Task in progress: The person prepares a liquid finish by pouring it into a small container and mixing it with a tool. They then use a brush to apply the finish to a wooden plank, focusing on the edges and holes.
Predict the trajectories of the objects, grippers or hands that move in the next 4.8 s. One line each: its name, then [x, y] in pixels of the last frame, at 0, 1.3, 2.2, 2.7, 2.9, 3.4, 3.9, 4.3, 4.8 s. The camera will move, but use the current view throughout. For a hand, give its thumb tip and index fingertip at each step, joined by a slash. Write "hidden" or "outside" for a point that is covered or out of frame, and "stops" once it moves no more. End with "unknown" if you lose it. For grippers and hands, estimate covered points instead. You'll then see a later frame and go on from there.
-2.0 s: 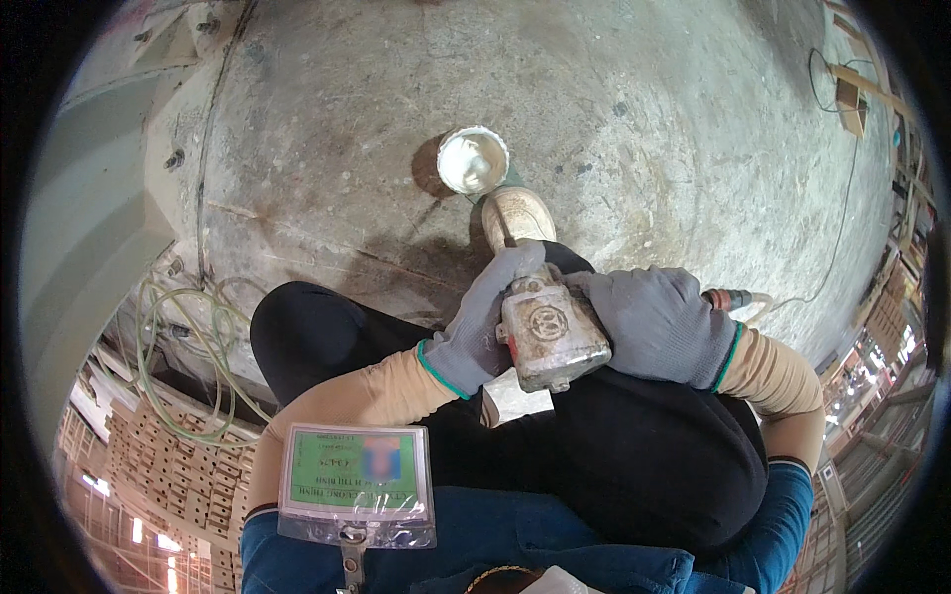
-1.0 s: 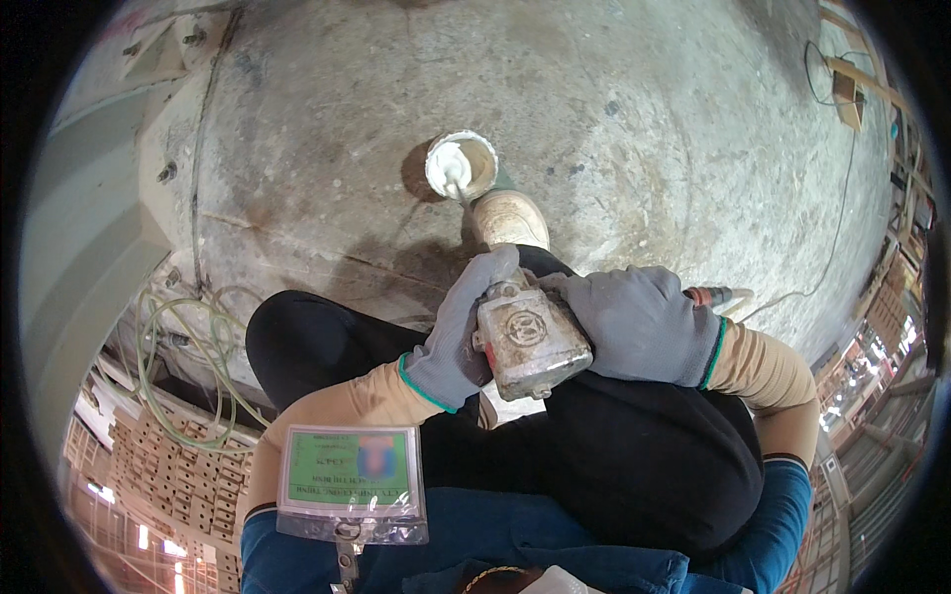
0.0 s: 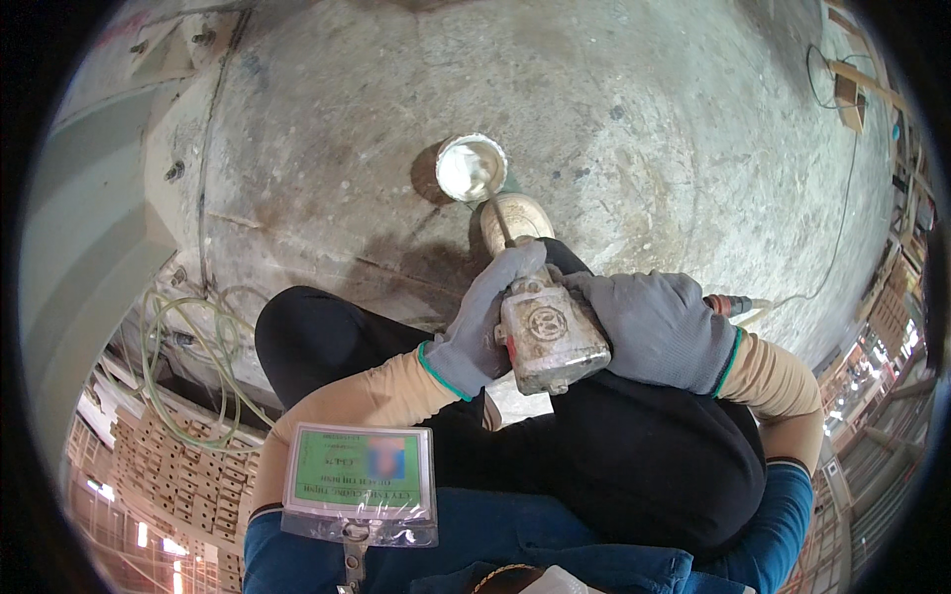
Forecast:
silver pneumatic drill: [551, 330] [542, 319] [526, 322] [544, 330] [535, 336] [521, 335] [533, 322] [542, 336] [526, 334]
metal mixing rod: [499, 218] [492, 203] [479, 203] [492, 217] [479, 223] [471, 216] [490, 206] [491, 223] [474, 217]
left hand: [507, 253]/[549, 261] [510, 236]/[537, 247] [487, 232]/[529, 251] [509, 245]/[544, 267] [501, 252]/[535, 273] [487, 246]/[521, 272] [509, 233]/[538, 258] [509, 250]/[539, 273] [496, 245]/[521, 269]
right hand: [589, 340]/[587, 291] [590, 322]/[603, 294] [582, 317]/[593, 299] [586, 336]/[598, 310] [586, 336]/[595, 310] [577, 330]/[584, 306] [588, 326]/[597, 301] [588, 335]/[600, 307] [576, 332]/[585, 306]

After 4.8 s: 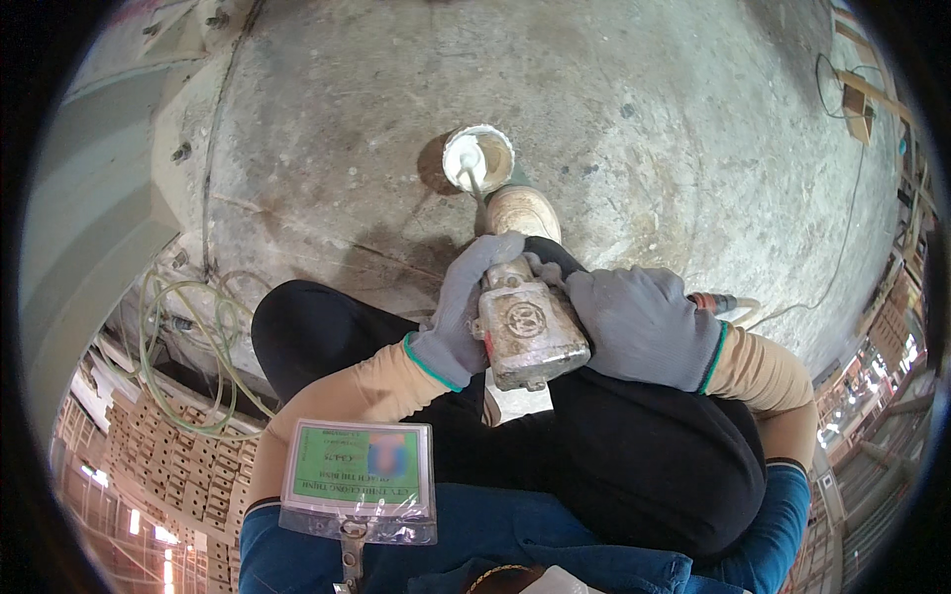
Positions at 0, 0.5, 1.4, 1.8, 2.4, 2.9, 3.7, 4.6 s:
silver pneumatic drill: [530, 325] [547, 316] [544, 333] [539, 332] [561, 324] [553, 337] [550, 314] [538, 332]
metal mixing rod: [481, 205] [504, 196] [491, 217] [484, 207] [509, 207] [500, 218] [503, 197] [486, 213]
left hand: [503, 234]/[528, 260] [524, 226]/[543, 245] [505, 240]/[534, 263] [516, 244]/[527, 253] [533, 232]/[553, 249] [520, 247]/[556, 261] [526, 226]/[559, 239] [509, 242]/[547, 256]
right hand: [581, 325]/[591, 299] [598, 324]/[613, 298] [594, 334]/[606, 308] [587, 331]/[599, 305] [607, 323]/[619, 300] [602, 330]/[612, 307] [596, 317]/[612, 293] [587, 330]/[598, 302]

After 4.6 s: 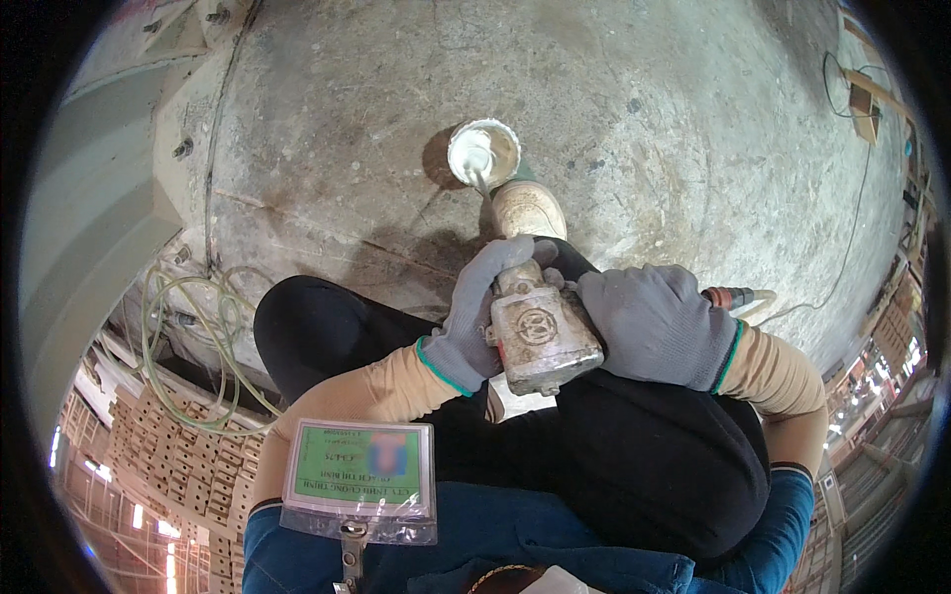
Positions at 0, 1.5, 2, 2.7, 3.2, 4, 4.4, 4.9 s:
silver pneumatic drill: [542, 330] [553, 329] [536, 330] [522, 321] [556, 323] [541, 312] [561, 324] [540, 326]
metal mixing rod: [490, 208] [499, 195] [496, 210] [483, 189] [510, 201] [495, 184] [507, 205] [490, 206]
left hand: [514, 238]/[552, 253] [525, 225]/[562, 237] [517, 241]/[545, 251] [498, 225]/[535, 237] [532, 233]/[564, 238] [525, 216]/[558, 225] [539, 234]/[566, 240] [512, 238]/[541, 239]
right hand: [592, 328]/[603, 300] [601, 328]/[613, 300] [588, 328]/[595, 305] [588, 311]/[594, 291] [610, 321]/[622, 300] [596, 315]/[608, 293] [611, 327]/[623, 303] [594, 317]/[600, 297]

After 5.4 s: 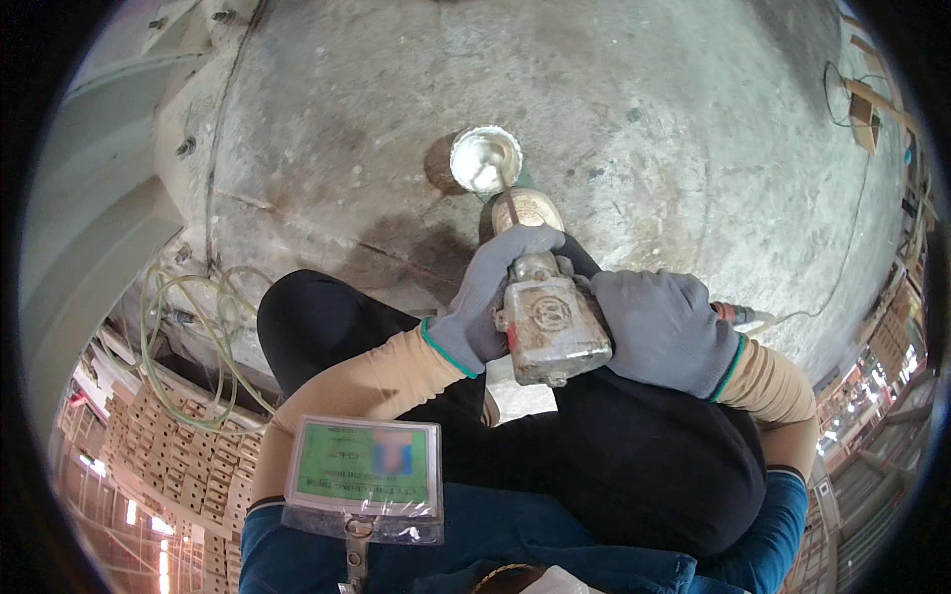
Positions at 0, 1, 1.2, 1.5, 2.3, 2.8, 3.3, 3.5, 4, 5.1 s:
silver pneumatic drill: [554, 321] [534, 319] [548, 318] [560, 327] [541, 327] [557, 339] [578, 343] [582, 337] [544, 325] [619, 158]
metal mixing rod: [510, 202] [493, 194] [505, 199] [513, 208] [496, 190] [500, 199] [501, 199] [500, 190] [401, 140] [224, 137]
small white cup with green handle: [486, 160] [486, 160] [486, 160] [486, 160] [486, 160] [486, 160] [486, 160] [486, 160] [486, 160] [473, 143]
left hand: [536, 231]/[565, 243] [542, 328]/[543, 243] [540, 261]/[560, 236] [542, 240]/[569, 248] [504, 218]/[546, 238] [493, 183]/[517, 192] [496, 192]/[521, 196] [494, 189]/[517, 192] [400, 146]/[421, 153] [486, 186]/[495, 180]
right hand: [598, 327]/[611, 302] [584, 321]/[594, 294] [586, 331]/[607, 297] [604, 325]/[615, 304] [595, 329]/[603, 307] [613, 332]/[623, 314] [623, 341]/[628, 306] [626, 339]/[625, 296] [599, 323]/[575, 267] [517, 179]/[520, 197]

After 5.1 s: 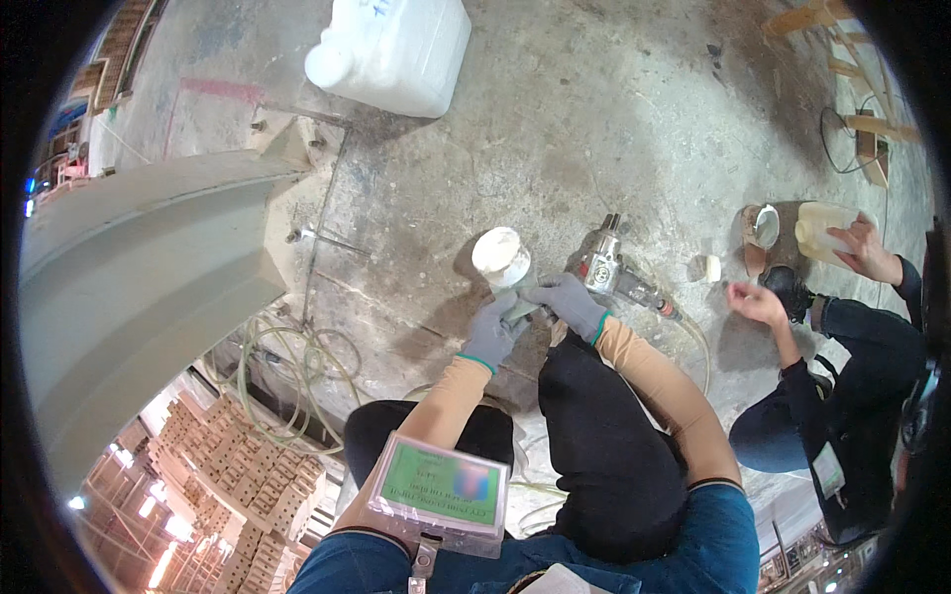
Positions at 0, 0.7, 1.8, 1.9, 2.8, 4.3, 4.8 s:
left hand: [509, 292]/[518, 287] outside unknown
right hand: [528, 289]/[534, 300] [715, 534]/[692, 548] unknown

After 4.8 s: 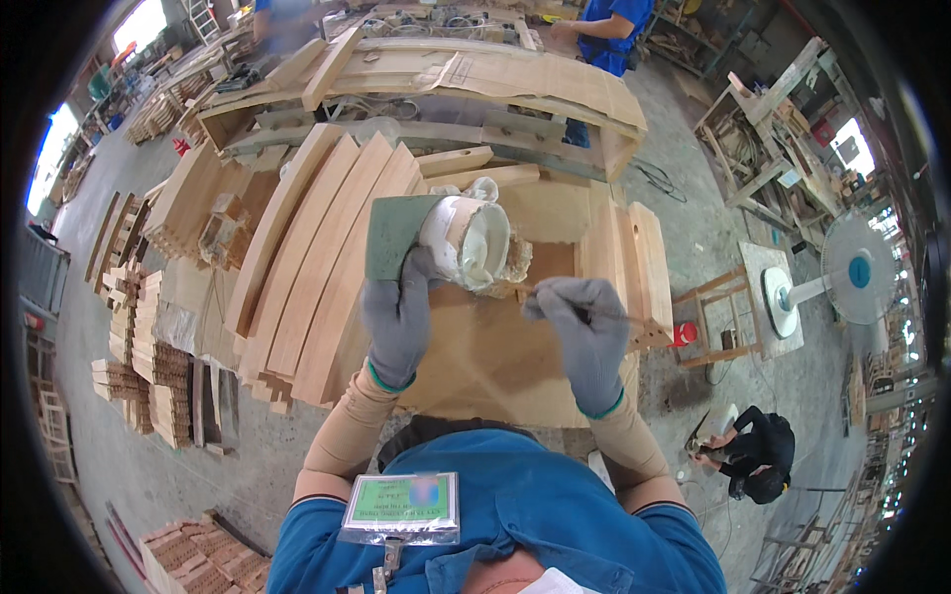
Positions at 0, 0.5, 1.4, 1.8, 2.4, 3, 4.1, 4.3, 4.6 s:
small white cup with green handle: [467, 242] [501, 307] [525, 293] [508, 261] [503, 291] [497, 297] [513, 239] stops
thin wooden brush: [582, 307] [567, 298] [607, 302] [592, 318] [580, 321] [565, 342] [634, 293] [623, 288] [621, 282]
curved wooden plank: [275, 223] [275, 223] [275, 223] [275, 223] [275, 223] [275, 223] [275, 223] [290, 187] [300, 165]
left hand: [414, 259]/[417, 239] [482, 265]/[493, 258] [499, 261]/[507, 248] [461, 269]/[465, 252] [460, 274]/[465, 261] [463, 269]/[470, 258] [363, 163]/[346, 141] [294, 196]/[278, 189] [295, 197]/[282, 181]
right hand: [544, 297]/[555, 297] [524, 302]/[525, 295] [578, 297]/[582, 292] [569, 310]/[575, 309] [562, 314]/[572, 316] [564, 352]/[557, 331] [635, 293]/[626, 283] [616, 289]/[610, 278] [613, 285]/[608, 272]

